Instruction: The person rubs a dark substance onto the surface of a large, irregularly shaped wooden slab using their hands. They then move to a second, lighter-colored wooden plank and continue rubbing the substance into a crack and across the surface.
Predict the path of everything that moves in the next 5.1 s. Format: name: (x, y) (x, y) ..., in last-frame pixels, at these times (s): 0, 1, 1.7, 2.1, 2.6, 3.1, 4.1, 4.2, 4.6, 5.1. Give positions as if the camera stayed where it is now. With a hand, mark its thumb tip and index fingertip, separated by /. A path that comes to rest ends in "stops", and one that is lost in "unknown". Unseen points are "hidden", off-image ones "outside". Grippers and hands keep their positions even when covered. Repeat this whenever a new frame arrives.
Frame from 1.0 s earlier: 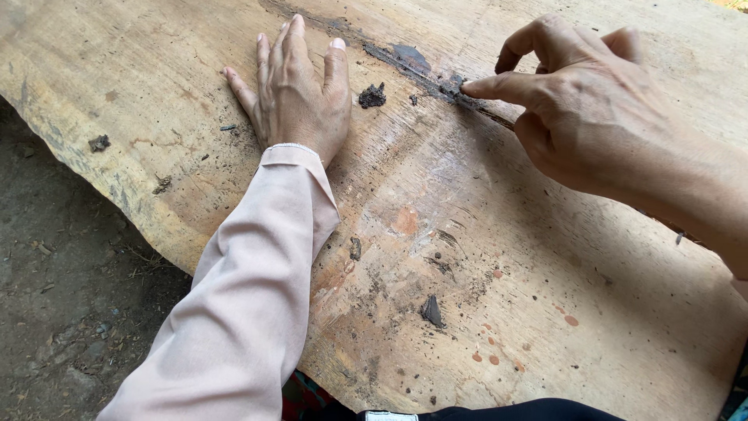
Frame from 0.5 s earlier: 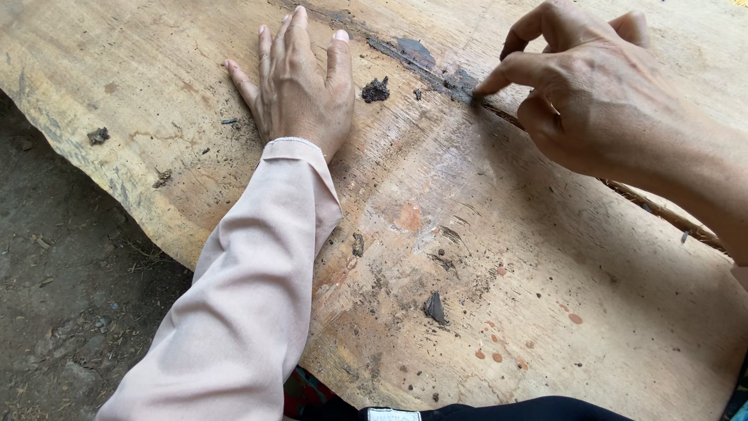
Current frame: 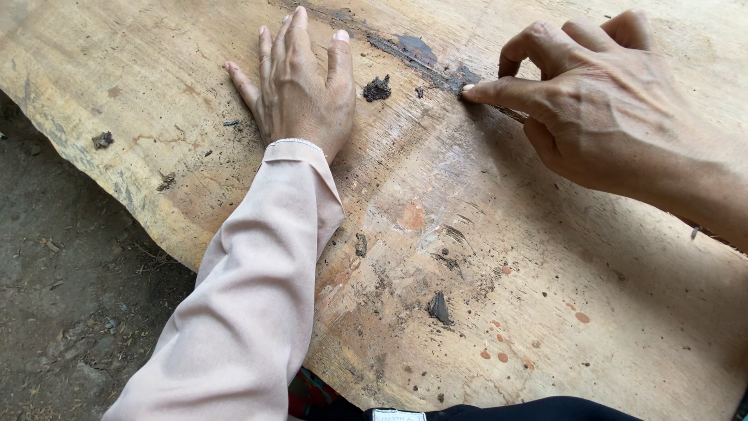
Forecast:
right hand: (530, 110)/(477, 95) (506, 75)/(433, 80) (564, 117)/(504, 108) (536, 92)/(471, 78) (537, 102)/(481, 89) (583, 104)/(524, 103) (575, 134)/(503, 107) (584, 140)/(509, 116) (589, 104)/(518, 106) (554, 91)/(485, 98)

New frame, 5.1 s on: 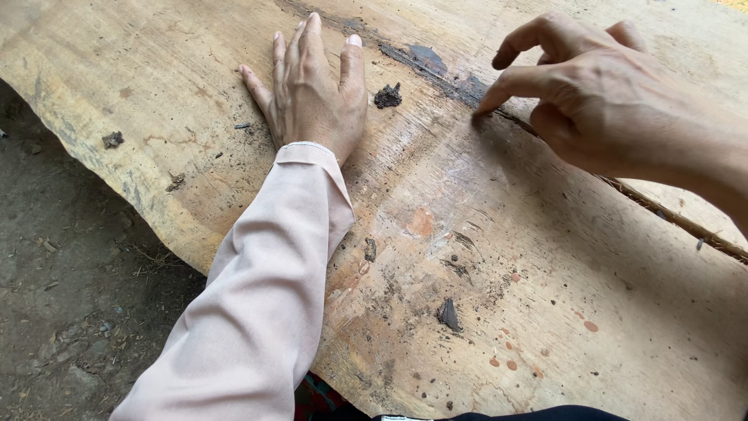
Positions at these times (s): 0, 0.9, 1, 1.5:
left hand: (353, 43)/(309, 13) (335, 28)/(293, 1) stops
right hand: (560, 102)/(492, 108) (499, 98)/(426, 86) (468, 99)/(398, 87) (479, 86)/(415, 79)

